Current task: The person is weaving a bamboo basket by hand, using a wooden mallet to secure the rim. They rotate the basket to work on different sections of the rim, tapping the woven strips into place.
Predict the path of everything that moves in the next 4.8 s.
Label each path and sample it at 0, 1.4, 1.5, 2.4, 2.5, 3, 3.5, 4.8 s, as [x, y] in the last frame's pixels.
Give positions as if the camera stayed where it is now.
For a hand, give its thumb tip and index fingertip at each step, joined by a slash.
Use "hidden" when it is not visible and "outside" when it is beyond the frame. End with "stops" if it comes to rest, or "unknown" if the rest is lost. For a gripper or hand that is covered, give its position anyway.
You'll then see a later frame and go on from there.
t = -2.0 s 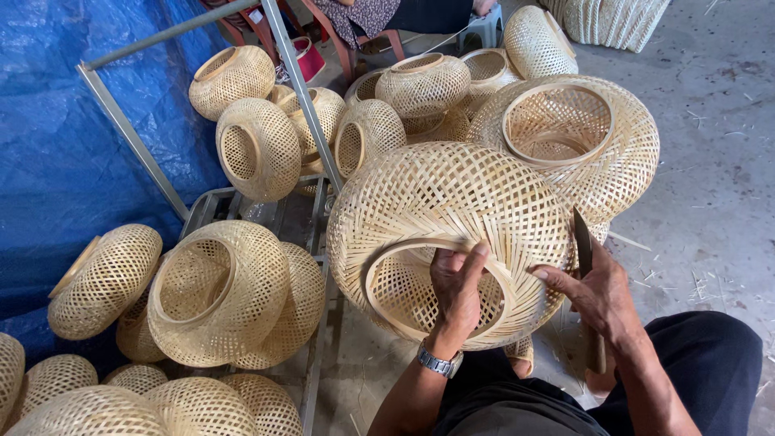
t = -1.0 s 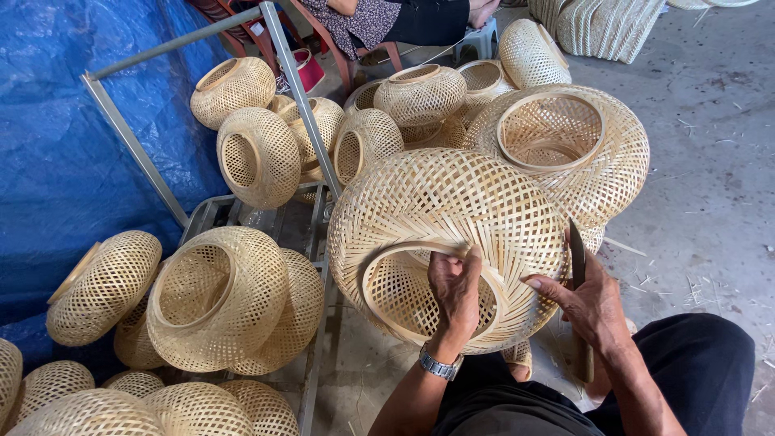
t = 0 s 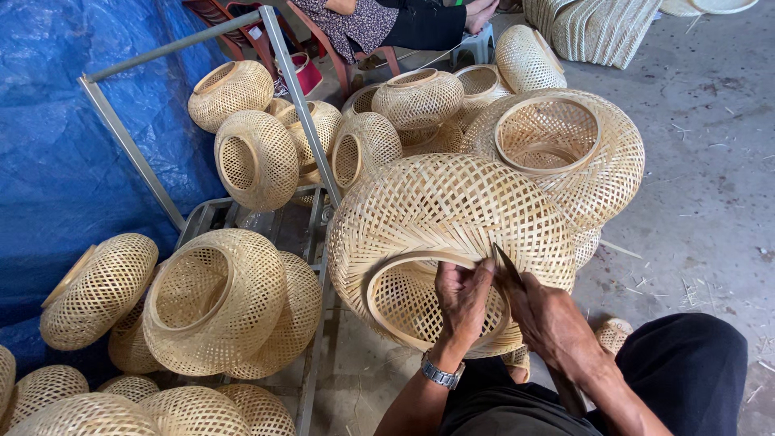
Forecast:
large round woven bamboo basket: [451, 252] [457, 246] [455, 245] [453, 229] [454, 228] [457, 221] [464, 223] [531, 189]
knife with wooden handle: [535, 319] [586, 303] [583, 300] [581, 259] [580, 257] [578, 246] [587, 250] [552, 347]
left hand: [489, 263]/[481, 249] [477, 244]/[472, 238] [481, 242]/[471, 236] [487, 309]/[469, 274] [490, 300]/[474, 267] [471, 285]/[475, 264] [511, 280]/[490, 242] [532, 285]/[531, 284]
right hand: [516, 299]/[522, 291] [537, 290]/[571, 245] [534, 283]/[569, 240] [547, 231]/[553, 210] [548, 230]/[551, 214] [547, 216]/[551, 219] [557, 223]/[565, 208] [559, 280]/[531, 285]

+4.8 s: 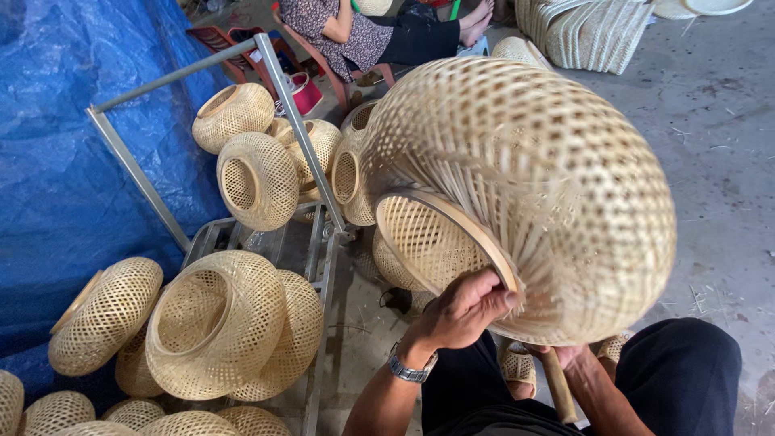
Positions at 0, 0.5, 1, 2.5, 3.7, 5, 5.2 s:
large round woven bamboo basket: [518, 200] [477, 197] [465, 222] [496, 192] [444, 236] [485, 258] [485, 257]
knife with wooden handle: [547, 357] [612, 290] [608, 304] [619, 292] [622, 300] [616, 284] [614, 282]
left hand: [516, 297]/[516, 295] [346, 270]/[376, 245] [374, 264]/[396, 235] [371, 266]/[393, 242] [348, 278]/[375, 252] [371, 282]/[397, 261] [371, 282]/[397, 262]
right hand: [553, 290]/[525, 295] [621, 272]/[601, 269] [570, 296]/[596, 232] [614, 272]/[608, 276] [642, 247]/[606, 238] [510, 310]/[464, 236] [513, 307]/[470, 236]

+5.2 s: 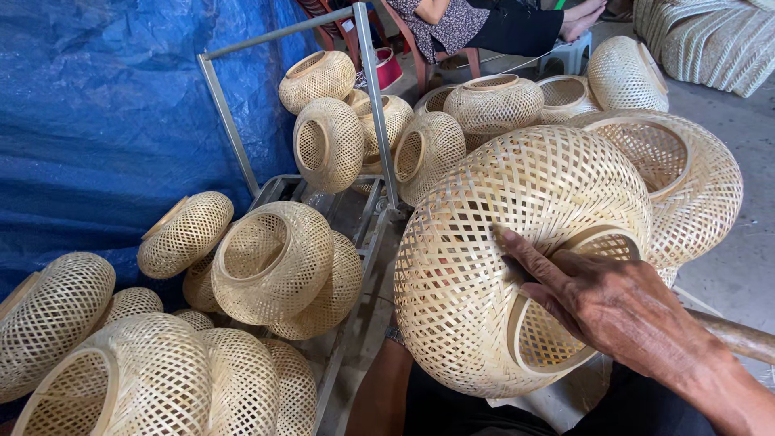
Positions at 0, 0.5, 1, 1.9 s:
large round woven bamboo basket: [523, 259] [521, 257] [517, 256] [466, 232]
knife with wooden handle: [630, 300] [617, 303] [598, 271] [600, 377]
left hand: [410, 257]/[437, 245] [408, 259]/[434, 247] [409, 259]/[434, 248] [386, 259]/[403, 256]
right hand: [528, 302]/[504, 230] [532, 289]/[487, 243] [543, 253]/[527, 213] [597, 332]/[563, 343]

